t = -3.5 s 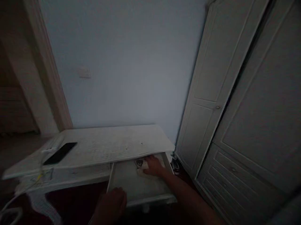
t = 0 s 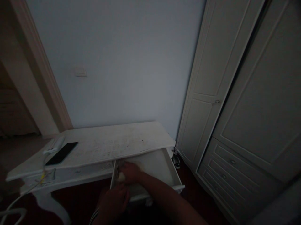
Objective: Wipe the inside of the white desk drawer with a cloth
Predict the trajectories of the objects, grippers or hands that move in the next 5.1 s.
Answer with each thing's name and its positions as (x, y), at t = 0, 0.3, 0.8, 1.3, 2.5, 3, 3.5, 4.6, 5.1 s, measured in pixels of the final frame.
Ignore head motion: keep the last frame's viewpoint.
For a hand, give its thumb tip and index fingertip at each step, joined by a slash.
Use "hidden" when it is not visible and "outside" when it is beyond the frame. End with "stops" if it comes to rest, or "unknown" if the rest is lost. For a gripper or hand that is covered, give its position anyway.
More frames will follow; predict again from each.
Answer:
cream patterned cloth: (126, 173) (130, 177) (145, 170) (139, 163) (152, 163) (127, 168) (135, 181) (131, 170) (149, 167)
right hand: (120, 185)/(119, 172) (127, 195)/(122, 187) (149, 181)/(143, 167) (130, 163)/(132, 153) (146, 164)/(146, 154) (123, 180)/(122, 164) (138, 195)/(130, 186) (124, 182)/(125, 166) (152, 176)/(147, 163)

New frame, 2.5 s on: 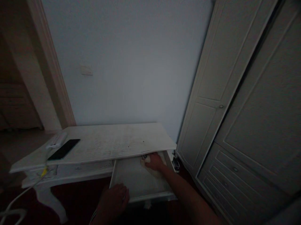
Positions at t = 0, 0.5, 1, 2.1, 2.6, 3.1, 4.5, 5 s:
cream patterned cloth: (151, 164) (127, 168) (134, 181) (130, 170) (148, 168) (139, 165) (143, 163) (126, 173)
right hand: (146, 165)/(146, 155) (122, 180)/(122, 163) (136, 196)/(129, 186) (123, 182)/(124, 165) (151, 178)/(147, 165) (124, 163)/(131, 156) (132, 160)/(138, 155) (123, 189)/(118, 178)

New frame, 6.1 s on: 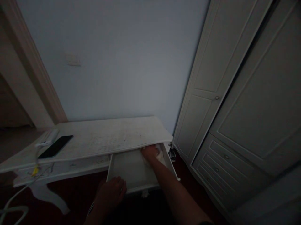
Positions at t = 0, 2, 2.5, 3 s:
cream patterned cloth: (158, 154) (123, 161) (145, 156) (165, 152)
right hand: (142, 148)/(147, 145) (115, 170)/(114, 158) unknown

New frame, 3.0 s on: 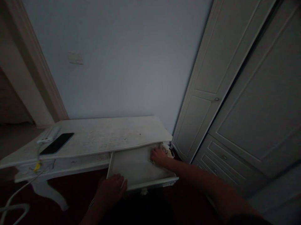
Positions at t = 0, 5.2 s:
cream patterned cloth: (164, 152) (182, 184)
white desk drawer: (141, 167) (140, 175)
left hand: (124, 181)/(123, 184) (135, 201)/(134, 197)
right hand: (155, 161)/(153, 160) (180, 169)/(175, 171)

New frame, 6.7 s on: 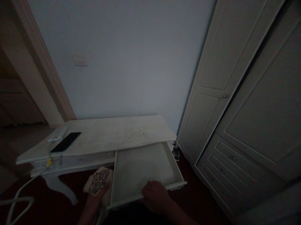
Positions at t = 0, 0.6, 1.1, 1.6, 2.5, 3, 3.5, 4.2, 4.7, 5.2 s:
cream patterned cloth: (99, 182) (97, 184) (101, 176) (102, 174) (103, 170) hidden hidden hidden (105, 167) (131, 172)
left hand: (107, 179)/(104, 180) (106, 184)/(103, 182) (110, 175)/(108, 174) unknown
right hand: (141, 204)/(145, 196) (139, 205)/(144, 196) (139, 205)/(144, 197) (138, 205)/(143, 195) (135, 198)/(143, 192) (137, 205)/(143, 194) stops

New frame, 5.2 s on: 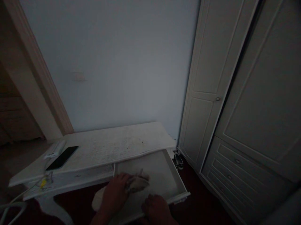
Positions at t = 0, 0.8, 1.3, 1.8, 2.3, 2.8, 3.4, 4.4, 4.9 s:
cream patterned cloth: (130, 186) (137, 180) (133, 182) (125, 169) (124, 168) (144, 161) (125, 173) (136, 164) (128, 188)
left hand: (124, 190)/(130, 178) (141, 185)/(141, 183) (127, 185)/(129, 183) (119, 187)/(125, 177) (121, 187)/(127, 177) (123, 187)/(127, 185) (122, 187)/(126, 183) (123, 187)/(126, 187) (121, 185)/(124, 187)
right hand: outside/(145, 211) (137, 206)/(141, 194) (135, 195)/(129, 179) (120, 184)/(119, 168) (125, 171)/(126, 162) (149, 162)/(148, 155) (120, 185)/(121, 173) (135, 166)/(138, 159) (125, 196)/(124, 189)

